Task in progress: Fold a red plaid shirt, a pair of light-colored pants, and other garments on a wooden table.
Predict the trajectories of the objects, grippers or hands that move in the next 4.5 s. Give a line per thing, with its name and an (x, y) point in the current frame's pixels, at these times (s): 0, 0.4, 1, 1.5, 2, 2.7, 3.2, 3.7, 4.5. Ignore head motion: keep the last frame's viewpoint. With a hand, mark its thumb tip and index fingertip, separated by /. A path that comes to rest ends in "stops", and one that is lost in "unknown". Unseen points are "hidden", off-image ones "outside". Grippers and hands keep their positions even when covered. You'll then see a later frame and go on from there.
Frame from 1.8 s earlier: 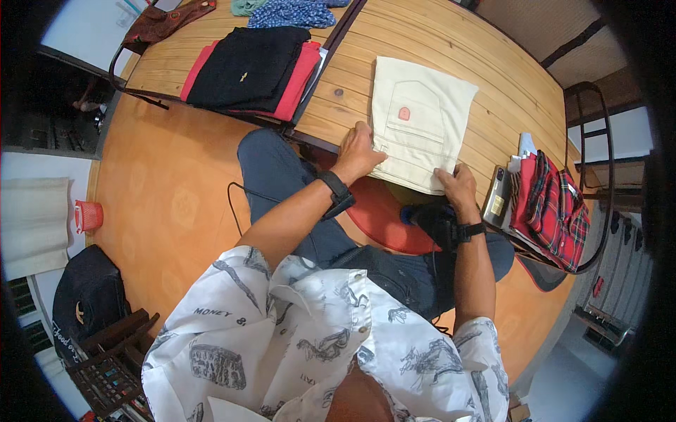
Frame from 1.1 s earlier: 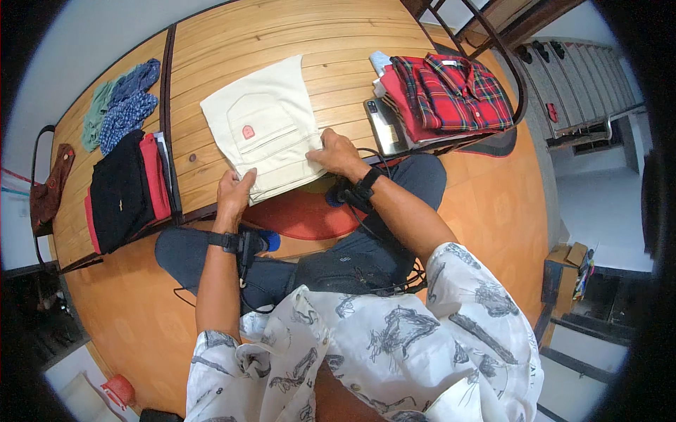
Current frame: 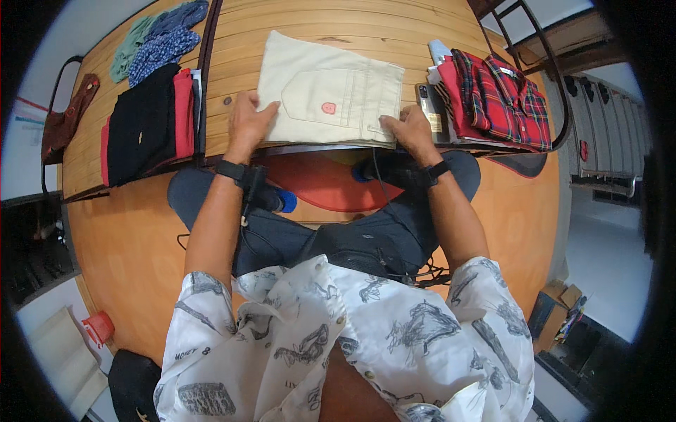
cream folded pants: (330, 93) (329, 93) (366, 84) (505, 85) (521, 98) (512, 95) (484, 83) stops
left hand: (277, 104)/(262, 102) (277, 102)/(279, 102) (305, 83)/(310, 77) (464, 63)/(464, 58) (487, 91)/(480, 89) (481, 147)/(499, 122) (463, 137)/(482, 120) (301, 83)/(292, 67) (160, 136)/(153, 127)
right hand: (384, 116)/(400, 119) (377, 115)/(385, 120) (423, 86)/(432, 82) (540, 98)/(542, 96) (549, 118)/(553, 120) (513, 109)/(534, 104) (505, 108)/(526, 105) (497, 95)/(511, 87) (427, 67)/(428, 57)

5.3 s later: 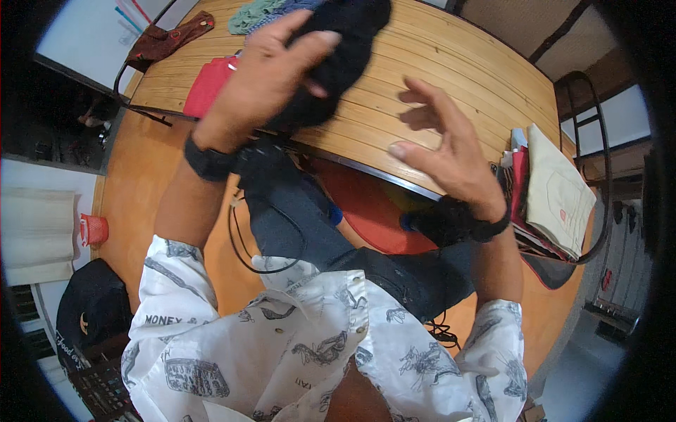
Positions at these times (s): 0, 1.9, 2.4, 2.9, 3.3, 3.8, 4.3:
black pants with ring buckle: (333, 58) (421, 125) (413, 129) (408, 132) (415, 100) (411, 92) (407, 119)
left hand: (335, 40)/(342, 30) outside unknown
right hand: (396, 145)/(413, 87) (585, 117)/(576, 89) unknown

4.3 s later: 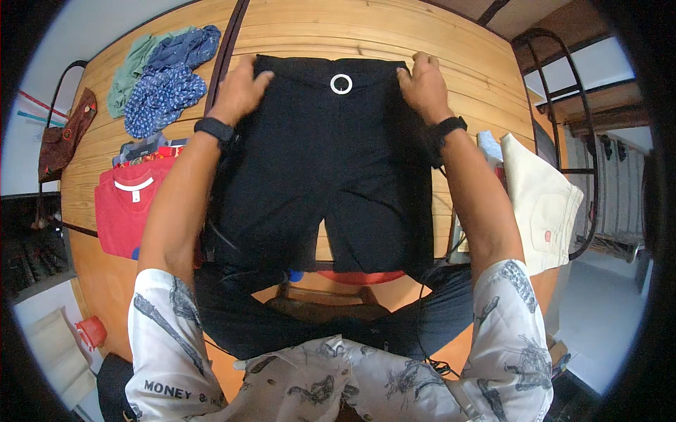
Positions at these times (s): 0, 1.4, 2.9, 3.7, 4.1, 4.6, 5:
black pants with ring buckle: (330, 169) (339, 152) (336, 142) (347, 151) stops
left hand: (264, 71)/(252, 62) (304, 76)/(305, 33) (253, 251)/(238, 236) (234, 228)/(226, 229) (286, 237)/(283, 230) (365, 261)/(377, 234) (367, 264)/(377, 235)
right hand: (400, 69)/(414, 64) (371, 57)/(385, 30) (382, 233)/(379, 201) (345, 256)/(339, 228) (414, 237)/(423, 216) (462, 263)/(472, 251) (460, 269)/(468, 254)

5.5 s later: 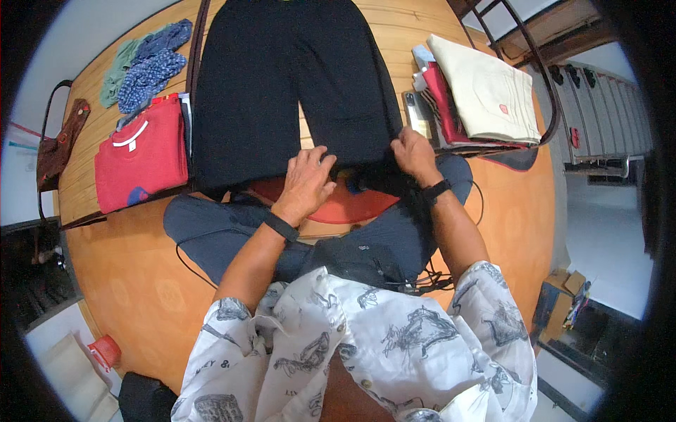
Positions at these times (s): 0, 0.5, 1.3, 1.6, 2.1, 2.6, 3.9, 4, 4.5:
black pants with ring buckle: (294, 80) (299, 80) (290, 73) (289, 73) (291, 74) (291, 74) (279, 66) (279, 65) (273, 65)
left hand: (331, 185)/(333, 157) (329, 181)/(332, 155) (403, 168)/(385, 155) (399, 166)/(382, 153) (389, 158)/(376, 156) (400, 162)/(388, 158) (332, 179)/(322, 177) (320, 190)/(311, 185) (305, 199)/(300, 199)
right hand: (396, 141)/(404, 140) (428, 132)/(423, 133) (393, 132)/(393, 130) (391, 130)/(390, 127) (388, 130)/(389, 128) (391, 125)/(391, 123) (358, 24)/(361, 29) (357, 17)/(367, 20) outside/(354, 1)

